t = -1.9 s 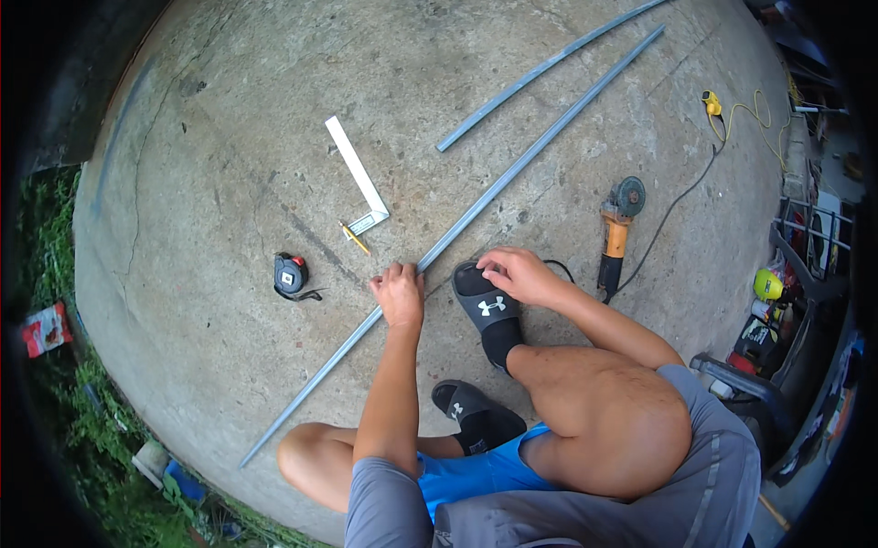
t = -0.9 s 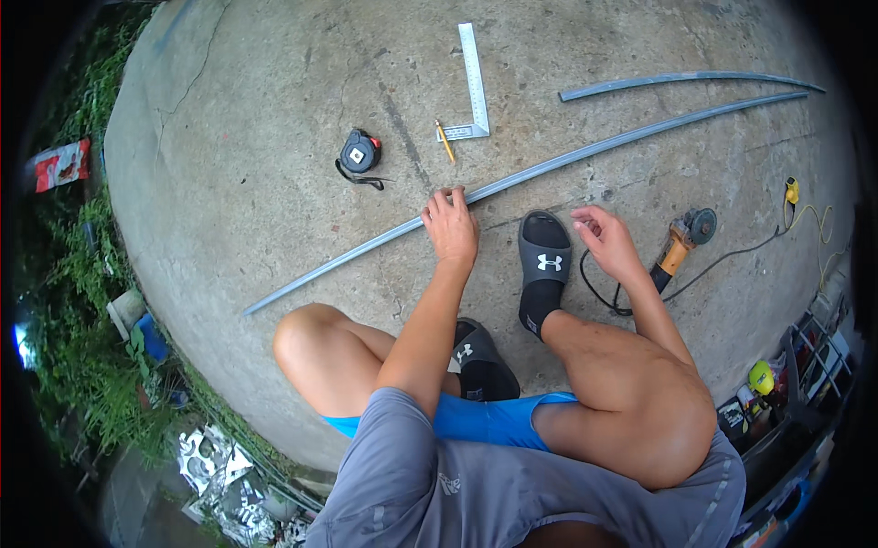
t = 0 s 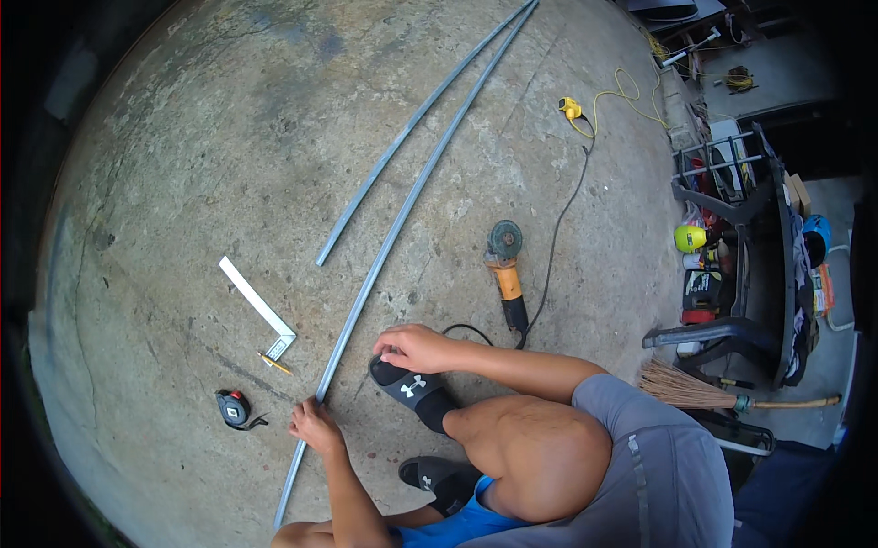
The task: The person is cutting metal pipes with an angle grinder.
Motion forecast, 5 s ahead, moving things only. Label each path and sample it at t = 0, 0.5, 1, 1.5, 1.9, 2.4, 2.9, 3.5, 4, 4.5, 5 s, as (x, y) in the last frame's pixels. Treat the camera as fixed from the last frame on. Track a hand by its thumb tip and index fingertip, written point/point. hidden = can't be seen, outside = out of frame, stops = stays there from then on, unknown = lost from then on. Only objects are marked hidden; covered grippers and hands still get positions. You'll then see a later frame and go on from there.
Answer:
long galvanized metal pipe: (373, 274) (398, 231) (398, 242) (397, 255) (406, 237) (389, 269) (386, 261) stops
black and red tape measure: (233, 407) (233, 407) (233, 407) (233, 407) (233, 407) (233, 407) (233, 407) (233, 408) (231, 405) (373, 415) (384, 455)
left hand: (324, 406)/(310, 397) (348, 352)/(334, 336) (339, 381)/(334, 370) (329, 403)/(325, 390) (335, 404)/(328, 392) (329, 394)/(315, 386) (295, 361)/(288, 370) (268, 373)/(240, 384) (246, 398)/(221, 404) (394, 430)/(339, 380) (395, 446)/(378, 416)
right hand: (389, 357)/(383, 350) (398, 344)/(392, 337) (396, 348)/(391, 342) (399, 306)/(384, 294) (389, 278)/(381, 273) (389, 279)/(381, 271) (391, 309)/(383, 296) (394, 324)/(386, 313) (377, 352)/(371, 342) (369, 401)/(356, 387) (460, 163)/(460, 153)

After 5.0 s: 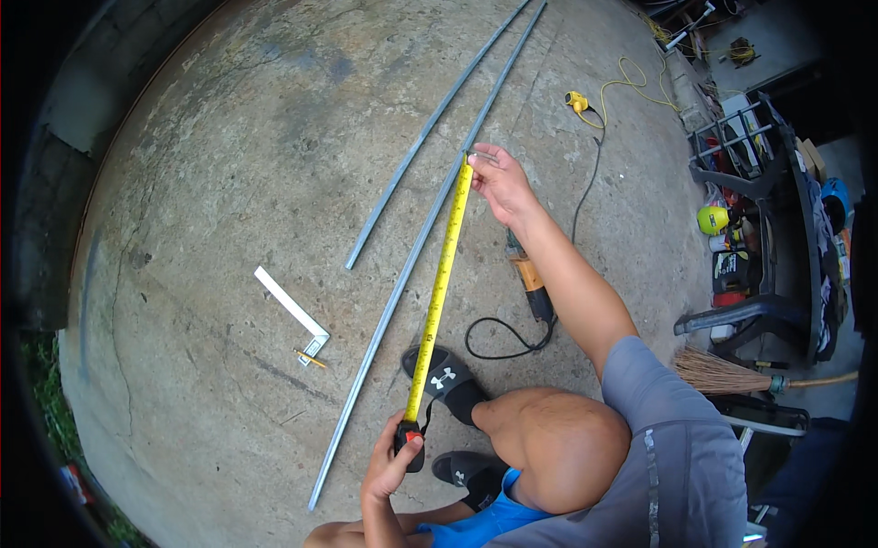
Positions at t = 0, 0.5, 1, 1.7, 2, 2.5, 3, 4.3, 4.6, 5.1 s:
black and red tape measure: (409, 445) (414, 416) (420, 417) (412, 415) (408, 430) (378, 475) (393, 433) (461, 211) stops
left hand: (420, 438)/(406, 411) (423, 403)/(410, 379) (428, 406)/(420, 386) (425, 407)/(412, 386) (419, 418)/(413, 399) (383, 460)/(388, 448) (402, 419)/(405, 408) (471, 186)/(469, 202) stops
right hand: (464, 165)/(465, 156) (416, 337)/(409, 354) (446, 300)/(434, 307) (473, 234)/(454, 251) (482, 213)/(471, 225) (483, 218)/(472, 228) (479, 205)/(468, 215) (458, 280)/(443, 294) stops

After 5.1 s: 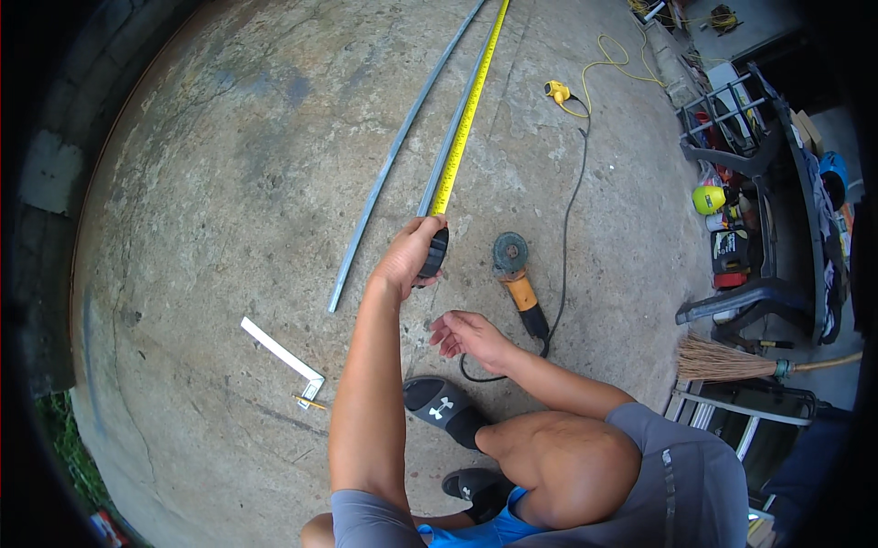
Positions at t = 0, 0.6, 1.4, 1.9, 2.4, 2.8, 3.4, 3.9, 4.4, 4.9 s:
black and red tape measure: (432, 252) (437, 240) (438, 234) (439, 233) (396, 339) (366, 403) (357, 432) (361, 429) stops
left hand: (442, 216)/(445, 229) (446, 207)/(449, 220) (448, 200)/(449, 213) (448, 199)/(449, 212) (404, 312)/(404, 313) (372, 384)/(369, 375) (361, 421)/(356, 410) (363, 415)/(355, 409) (372, 414)/(355, 409) (373, 415)/(356, 410)
right hand: (447, 314)/(433, 329) (448, 313)/(434, 328) (451, 311)/(436, 326) (451, 312)/(433, 328) (440, 317)/(426, 332) (414, 325)/(405, 338) (394, 358)/(390, 367) (416, 358)/(415, 365) (413, 346)/(413, 347) (352, 381)/(352, 373)

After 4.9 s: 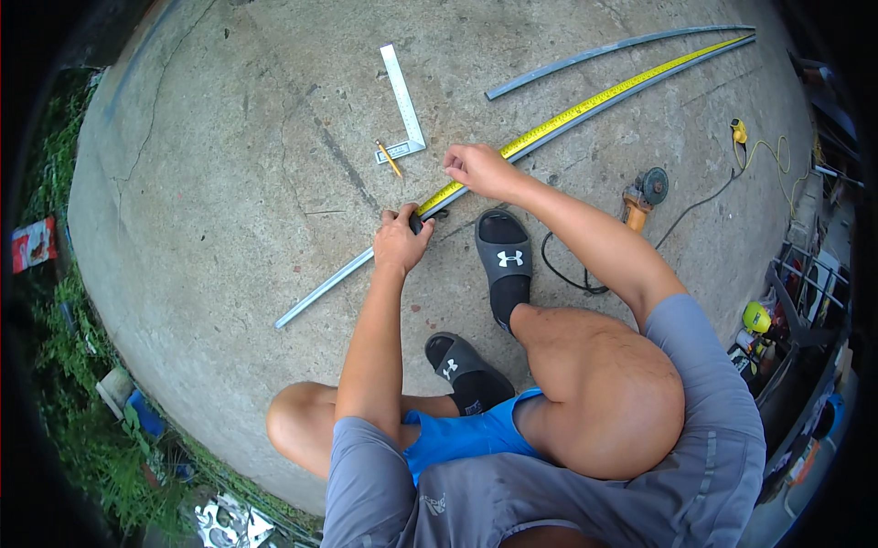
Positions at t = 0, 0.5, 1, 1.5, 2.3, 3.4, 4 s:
yellow pencil: (390, 159) (389, 157) (487, 156) (484, 172) (503, 152) (484, 172) (485, 171)
right hand: (447, 172)/(450, 165) (399, 173)/(402, 154) (476, 171)/(476, 165) (474, 184)/(475, 180) (484, 166)/(486, 163) (474, 183)/(475, 180) (474, 182)/(475, 179)

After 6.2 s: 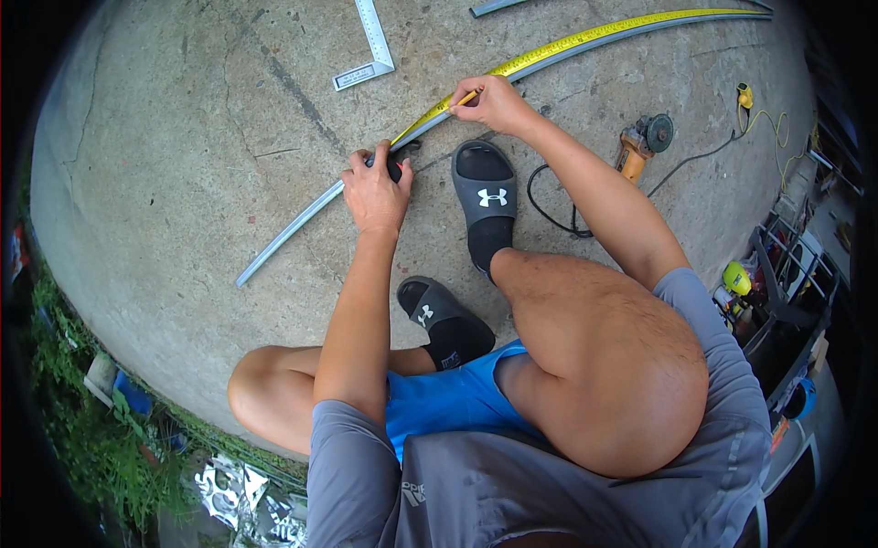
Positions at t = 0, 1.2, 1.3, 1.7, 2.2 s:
black and red tape measure: hidden (368, 150) (357, 146) (313, 145) (279, 144)
yellow pencil: (464, 100) (529, 65) (511, 86) (485, 157) (490, 155)
right hand: (452, 111)/(453, 104) (521, 56)/(498, 60) (502, 81)/(484, 88) (480, 166)/(473, 181) (485, 168)/(480, 181)

